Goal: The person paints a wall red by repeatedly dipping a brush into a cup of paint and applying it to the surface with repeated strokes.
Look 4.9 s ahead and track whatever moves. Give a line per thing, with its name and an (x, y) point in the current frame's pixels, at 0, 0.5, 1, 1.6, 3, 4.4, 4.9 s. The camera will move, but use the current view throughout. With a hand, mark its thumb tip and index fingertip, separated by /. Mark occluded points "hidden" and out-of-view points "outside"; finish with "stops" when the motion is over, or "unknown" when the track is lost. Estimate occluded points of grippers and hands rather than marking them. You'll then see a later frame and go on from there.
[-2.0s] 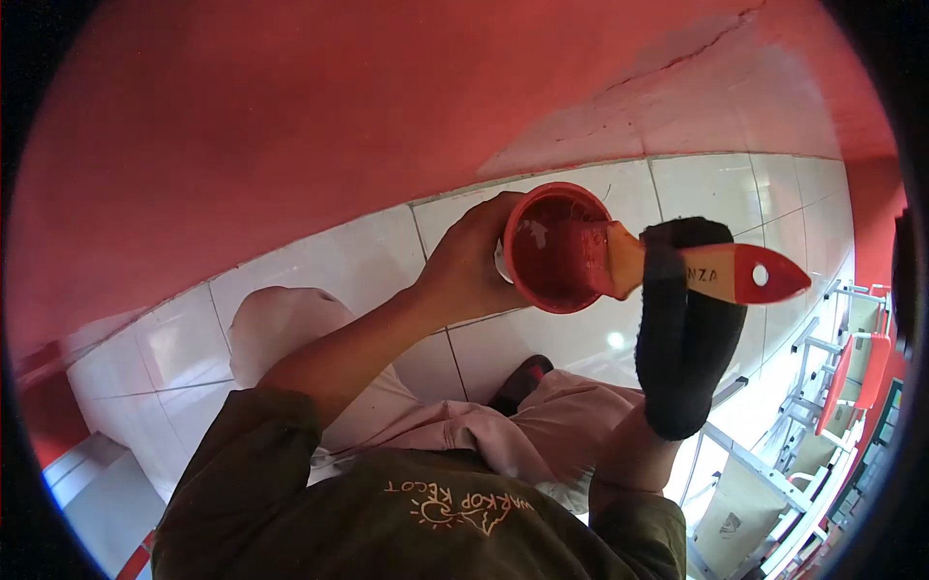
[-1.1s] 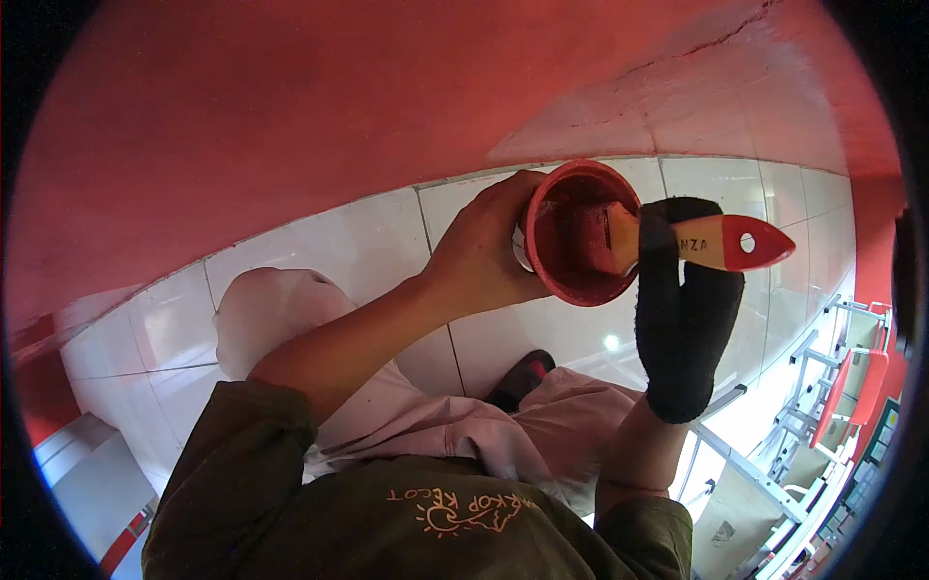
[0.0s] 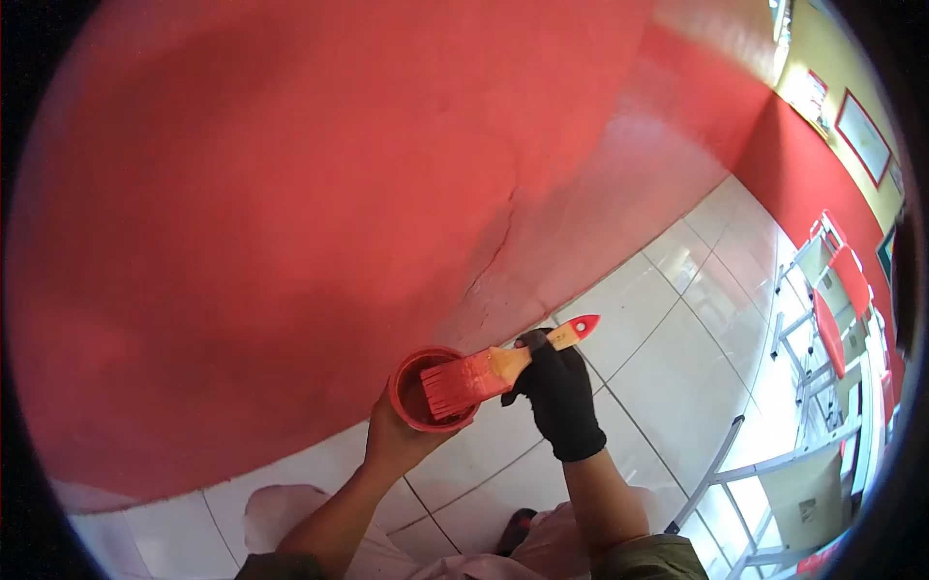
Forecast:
red paint cup: (433, 390) (431, 382) (433, 382) (434, 387) (443, 386) (449, 395) (456, 401)
paintbrush with red-tipped wooden handle: (511, 362) (539, 328) (678, 158) (711, 58) outside (668, 61) outside
left hand: (473, 421)/(439, 366) (463, 420)/(427, 367) (465, 418)/(434, 369) (466, 427)/(434, 371) (475, 423)/(446, 372) (480, 437)/(452, 382) (487, 443)/(457, 382)
right hand: (539, 333)/(517, 345) (568, 328)/(547, 325) (672, 160)/(670, 158) (690, 55)/(706, 64) outside (672, 59)/(657, 53) outside

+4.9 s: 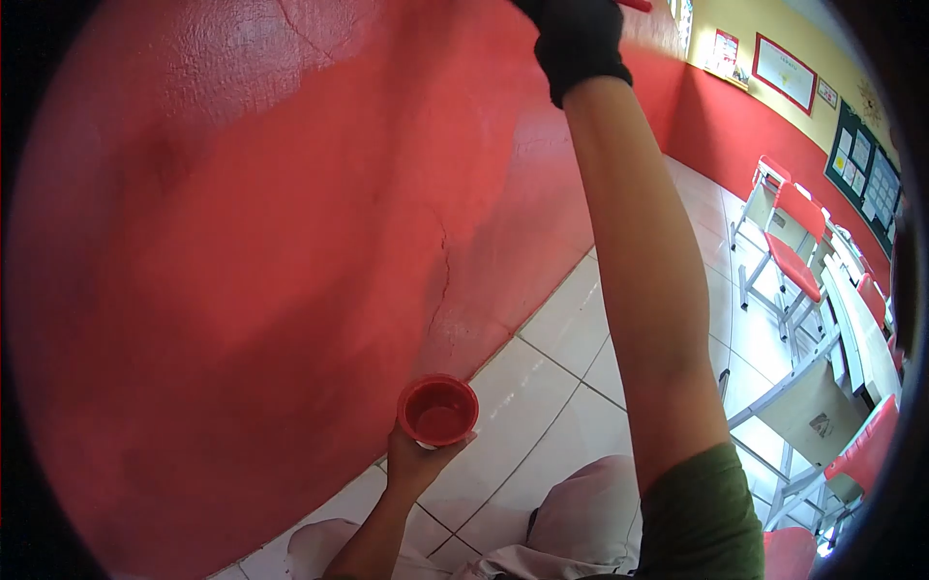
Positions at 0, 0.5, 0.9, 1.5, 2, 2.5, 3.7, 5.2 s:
red paint cup: (438, 412) (438, 413) (443, 414) (446, 413) (454, 424) (477, 426) (451, 416) (435, 410)
paintbrush with red-tipped wooden handle: (617, 3) (577, 33) (565, 157) (548, 207) (533, 336) (503, 393) (497, 374) (487, 367)
left hand: (472, 439)/(436, 397) (469, 438)/(438, 401) (477, 440)/(437, 396) (478, 440)/(440, 396) (483, 445)/(444, 401) (500, 449)/(463, 406) (478, 433)/(438, 395) (469, 434)/(424, 391)
right hand: outside (556, 40)/(554, 37) (573, 145)/(560, 146) (562, 198)/(550, 198) (544, 327)/(541, 324) (492, 396)/(494, 389) (506, 345)/(502, 349) (498, 353)/(486, 360)

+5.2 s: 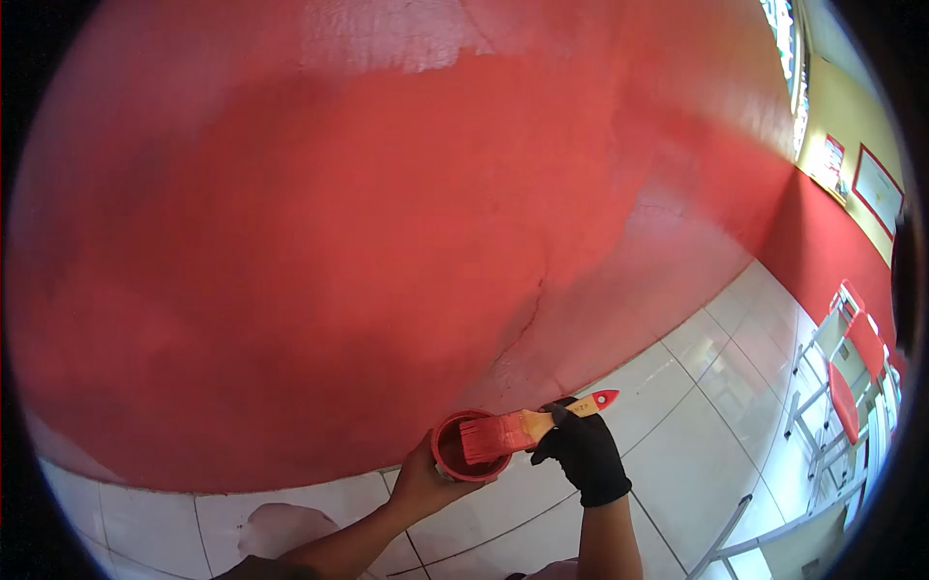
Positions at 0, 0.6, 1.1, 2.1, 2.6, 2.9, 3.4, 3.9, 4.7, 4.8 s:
red paint cup: (470, 447) (472, 445) (470, 443) (468, 441) (481, 461) (484, 471) (484, 477) (486, 479) (490, 474) (495, 475)
paintbrush with red-tipped wooden handle: (540, 422) (544, 420) (542, 420) (443, 18) (341, 191) (326, 336) (381, 279) (436, 184) (330, 172) (366, 3)
left hand: (494, 482)/(466, 423) (489, 479)/(455, 429) (487, 480)/(452, 429) (477, 485)/(450, 428) (484, 506)/(464, 444) (487, 517)/(469, 444) (487, 524)/(469, 458) (490, 525)/(476, 456) (494, 518)/(479, 454) (499, 519)/(483, 457)
right hand: (558, 411)/(541, 415) (547, 418)/(546, 414) (554, 412)/(544, 409) (455, 30)/outside (364, 218)/(333, 189) (347, 363)/(322, 343) (389, 299)/(370, 263) (442, 216)/(427, 170) (334, 208)/(303, 177) (354, 68)/(341, 19)

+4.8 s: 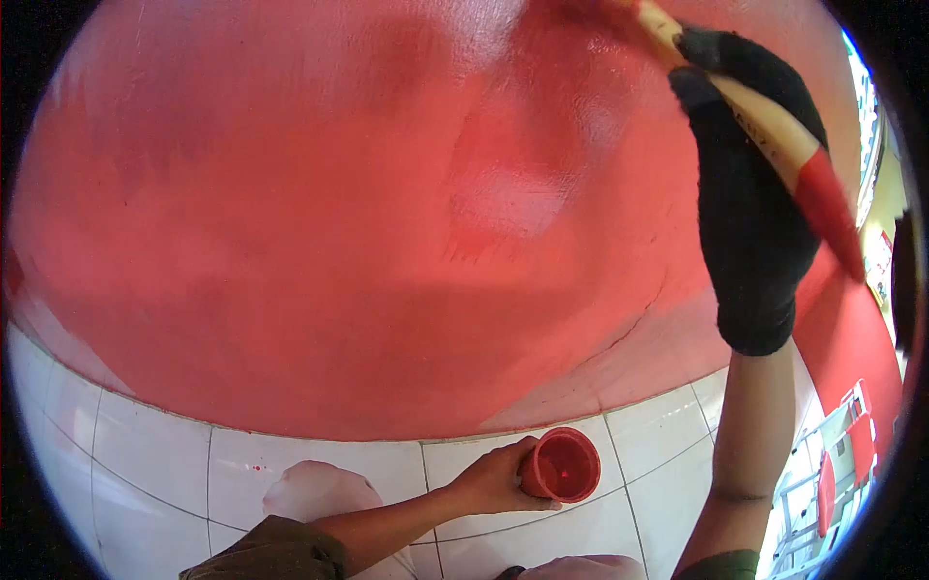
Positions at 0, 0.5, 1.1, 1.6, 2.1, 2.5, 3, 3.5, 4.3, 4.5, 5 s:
red paint cup: (563, 465) (562, 465) (560, 472) (561, 473) (560, 474) (562, 473) (556, 465) (550, 461) (550, 461) (550, 459) (549, 451)
paintbrush with red-tipped wooden handle: (714, 75) (513, 228) (521, 343) (537, 352) (558, 322) (743, 168) (657, 393) (642, 447) (592, 439) (592, 437) (616, 424)
left hand: (559, 507)/(552, 447) (556, 507)/(552, 451) (555, 511)/(551, 451) (553, 513)/(551, 454) (552, 514)/(549, 457) (555, 513)/(553, 456) (553, 508)/(550, 443) (558, 499)/(554, 435) (557, 499)/(552, 433) (556, 498)/(551, 432) (556, 486)/(550, 425)
right hand: (680, 111)/(687, 69) (488, 244)/(491, 202) (522, 365)/(502, 337) (528, 372)/(526, 334) (554, 339)/(551, 297) (722, 196)/(727, 173) (646, 404)/(660, 379) (646, 439)/(649, 428) (575, 441)/(586, 434) (574, 438)/(581, 438) (634, 400)/(625, 406)

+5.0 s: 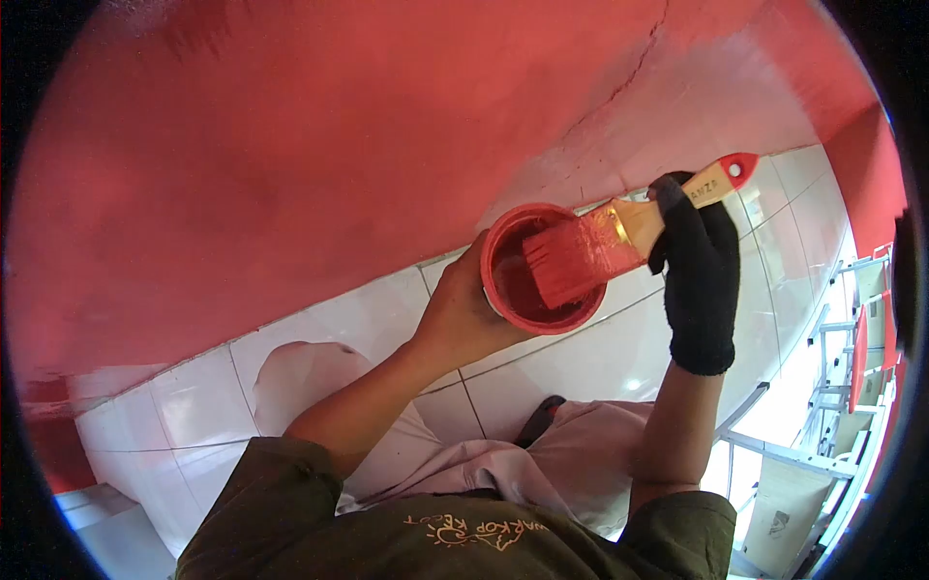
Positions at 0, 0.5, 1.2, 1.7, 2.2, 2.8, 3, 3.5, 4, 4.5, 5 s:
red paint cup: (543, 270) (544, 252) (547, 258) (551, 263) (554, 265) (558, 270) stops
paintbrush with red-tipped wooden handle: (643, 223) (708, 130) hidden outside outside outside hidden hidden hidden hidden hidden
left hand: (562, 326)/(538, 228) (564, 313)/(538, 215) (570, 327)/(544, 227) (573, 333)/(548, 227) (573, 330)/(549, 229) (575, 334)/(554, 231) (576, 336)/(555, 236) (580, 335)/(558, 235) (579, 334)/(561, 235) (578, 337)/(561, 236) (573, 329)/(554, 229)
right hand: (668, 183)/(655, 192) (746, 133)/(725, 114) unknown

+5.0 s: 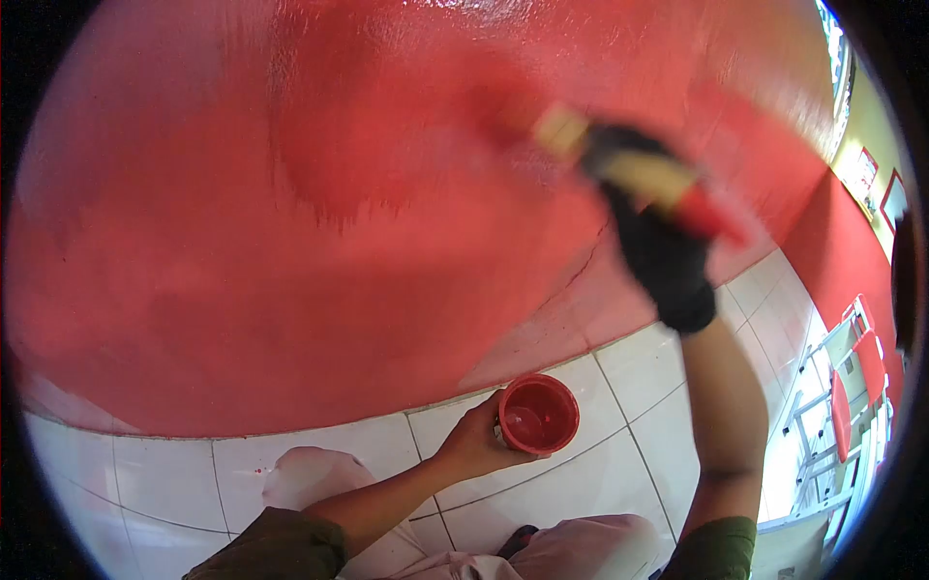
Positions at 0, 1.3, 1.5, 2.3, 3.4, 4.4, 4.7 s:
paintbrush with red-tipped wooden handle: (602, 157) (568, 389) (564, 387) (597, 369) (738, 137) (695, 173) (781, 90)
right hand: (594, 184)/(581, 149) (547, 391)/(558, 382) (545, 388)/(555, 379) (614, 339)/(606, 346) (769, 149)/(758, 133) (697, 192)/(701, 171) (777, 97)/(782, 82)

